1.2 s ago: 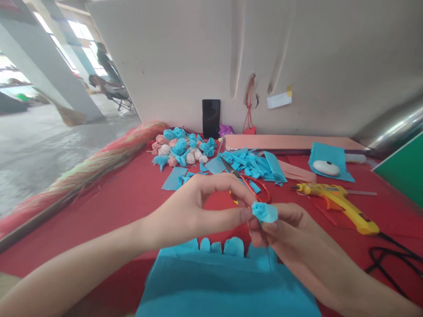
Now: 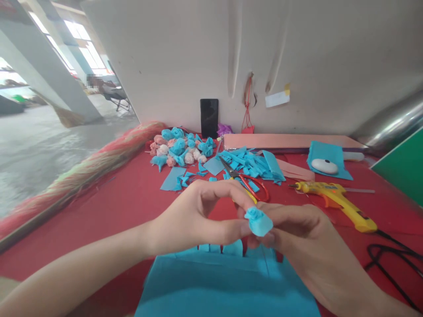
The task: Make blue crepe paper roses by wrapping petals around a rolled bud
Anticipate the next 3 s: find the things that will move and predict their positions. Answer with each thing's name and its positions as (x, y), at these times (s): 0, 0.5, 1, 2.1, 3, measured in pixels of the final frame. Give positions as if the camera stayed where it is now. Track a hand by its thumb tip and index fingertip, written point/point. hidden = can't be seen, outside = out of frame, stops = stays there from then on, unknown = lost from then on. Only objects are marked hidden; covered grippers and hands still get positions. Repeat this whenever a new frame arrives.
blue crepe paper rose bud on a wire stem: (258, 221) (258, 218) (261, 217) (267, 233) hidden
left hand: (257, 232)/(255, 231) (248, 221)/(256, 223) (257, 218)/(259, 219) (263, 242)/(256, 239) (255, 233)/(251, 231)
right hand: (246, 233)/(250, 240) (266, 219)/(247, 228) (268, 215)/(249, 221) (267, 229)/(253, 241) (254, 232)/(249, 249)

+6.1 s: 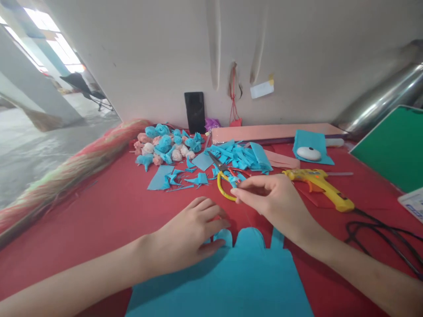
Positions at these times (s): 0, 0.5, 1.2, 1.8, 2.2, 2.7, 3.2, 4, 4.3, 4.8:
blue crepe paper rose bud on a wire stem: (235, 180) (234, 183) (233, 179) (225, 195) (226, 210) (225, 221) (225, 224) (225, 228) stops
left hand: (224, 240)/(232, 232) (224, 238)/(224, 246) (224, 239)/(226, 246) (224, 245)/(232, 240) (219, 242)/(228, 237) (215, 244)/(220, 246) (214, 244)/(217, 250) (222, 250)/(220, 251) (221, 249)/(220, 250) (219, 247)/(226, 248)
right hand: (234, 190)/(237, 204) (231, 192)/(233, 202) (232, 191)/(237, 205) (226, 206)/(234, 218) (228, 221)/(239, 230) (227, 232)/(232, 242) (227, 236)/(232, 247) (225, 244)/(230, 251) (225, 242)/(232, 250) (229, 245)/(236, 248)

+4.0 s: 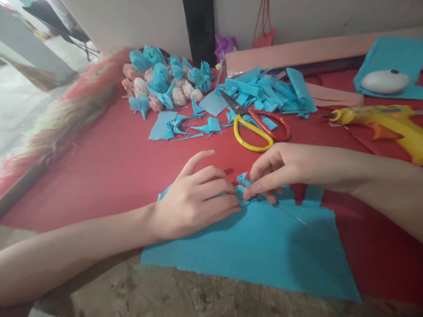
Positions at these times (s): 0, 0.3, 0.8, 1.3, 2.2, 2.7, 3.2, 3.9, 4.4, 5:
left hand: (238, 202)/(235, 203) (236, 202)/(234, 202) (233, 199)/(243, 201) (232, 199)/(239, 203) (233, 200)/(243, 203) (232, 199)/(242, 202) (233, 199)/(238, 201) (232, 195)/(236, 201) (230, 194)/(233, 198) (223, 181)/(226, 185)
right hand: (244, 197)/(250, 204) (243, 195)/(251, 204) (248, 198)/(258, 203) (251, 199)/(258, 204) (248, 199)/(257, 204) (251, 200)/(260, 204) (250, 199)/(254, 204) (247, 189)/(264, 198) (246, 191)/(261, 200) (247, 188)/(259, 196)

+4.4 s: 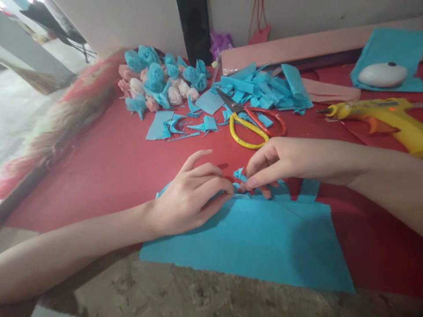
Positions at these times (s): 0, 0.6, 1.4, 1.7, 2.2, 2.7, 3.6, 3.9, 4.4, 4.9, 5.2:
blue crepe paper rose bud on a wire stem: (240, 175) (241, 171) (255, 191) (255, 198) (253, 197) (256, 208) (258, 200) (253, 206) (259, 222) (284, 252) (282, 253)
blue crepe paper petal: hidden (235, 184) (232, 184) (230, 180) (231, 181) (231, 183) (233, 184) (234, 192) (234, 191) (228, 184) (222, 206)
large blue crepe paper sheet: (243, 237) (243, 237) (243, 237) (243, 237) (243, 237) (243, 237) (243, 237) (243, 237) (243, 237) (239, 256) (240, 256)
left hand: (226, 192)/(229, 196) (218, 179)/(222, 183) (224, 173)/(219, 180) (223, 169)/(218, 178) (221, 170)/(218, 177) (223, 172)/(218, 179) (224, 175)/(218, 181) (227, 182)/(223, 187) (227, 181)/(222, 189) (220, 176)/(213, 180) (214, 198)/(218, 208)
right hand: (241, 188)/(255, 197) (242, 185)/(254, 193) (267, 212)/(275, 210) (265, 214)/(272, 213) (255, 214)/(268, 218) (258, 226)/(274, 231) (265, 215)/(281, 219) (261, 224)/(274, 225) (272, 250)/(280, 252) (309, 282)/(295, 267) (305, 279)/(292, 263)

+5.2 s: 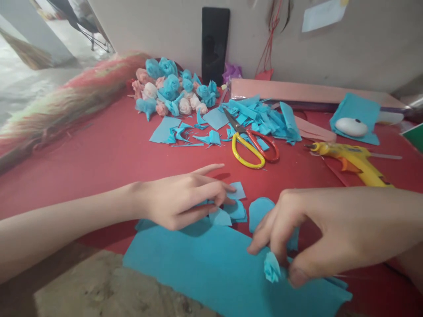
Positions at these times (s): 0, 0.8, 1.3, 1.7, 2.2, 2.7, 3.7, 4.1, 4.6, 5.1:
blue crepe paper rose bud on a wire stem: (272, 267) (271, 268) (273, 269) (267, 224) (261, 226) (257, 178) hidden (309, 174) (298, 172) (290, 168)
blue crepe paper petal: (220, 217) (215, 228) (220, 217) (224, 178) (221, 171) (229, 170) (294, 149) (295, 150) (295, 151) (280, 153)
blue crepe paper petal: (237, 190) (236, 208) (237, 210) (238, 200) (238, 200) (238, 200) hidden hidden hidden hidden
large blue crepe paper sheet: (231, 269) (232, 271) (233, 272) (238, 245) (232, 243) (223, 249) stops
left hand: (212, 208)/(217, 218) (219, 218)/(222, 226) (221, 204)/(214, 209) (214, 170)/(210, 170) (214, 162)/(209, 164) (219, 160)/(215, 164) unknown
right hand: (292, 290)/(279, 277) (292, 289)/(283, 283) (288, 287)/(276, 281) (277, 246)/(269, 243) (270, 244)/(262, 239) (251, 196)/(260, 210) unknown

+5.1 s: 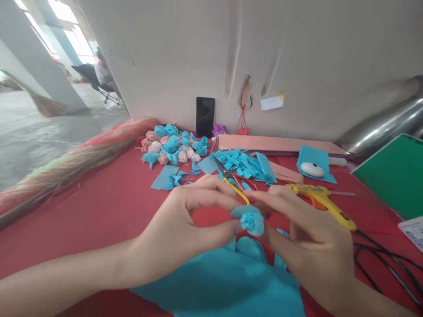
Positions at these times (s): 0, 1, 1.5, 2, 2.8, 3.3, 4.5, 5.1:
blue crepe paper rose bud on a wire stem: (251, 222) (256, 205) (251, 217) (241, 208) (252, 222) (260, 235) (247, 252) (238, 255)
blue crepe paper petal: (245, 211) (246, 210) (247, 223) (240, 216) (247, 222) (264, 242) (254, 255) (244, 259)
left hand: (241, 226)/(257, 228) (243, 213)/(248, 216) (253, 229)/(252, 235) (241, 216)/(237, 219) (250, 231)/(246, 234) (243, 214)/(244, 235) (240, 238)/(246, 246) (240, 231)/(231, 248)
right hand: (251, 212)/(241, 204) (247, 223)/(248, 229) (243, 238)/(241, 243) (229, 247)/(234, 233) (242, 229)/(237, 248) (264, 230)/(257, 247) (257, 231)/(248, 248) (252, 235)/(244, 250)

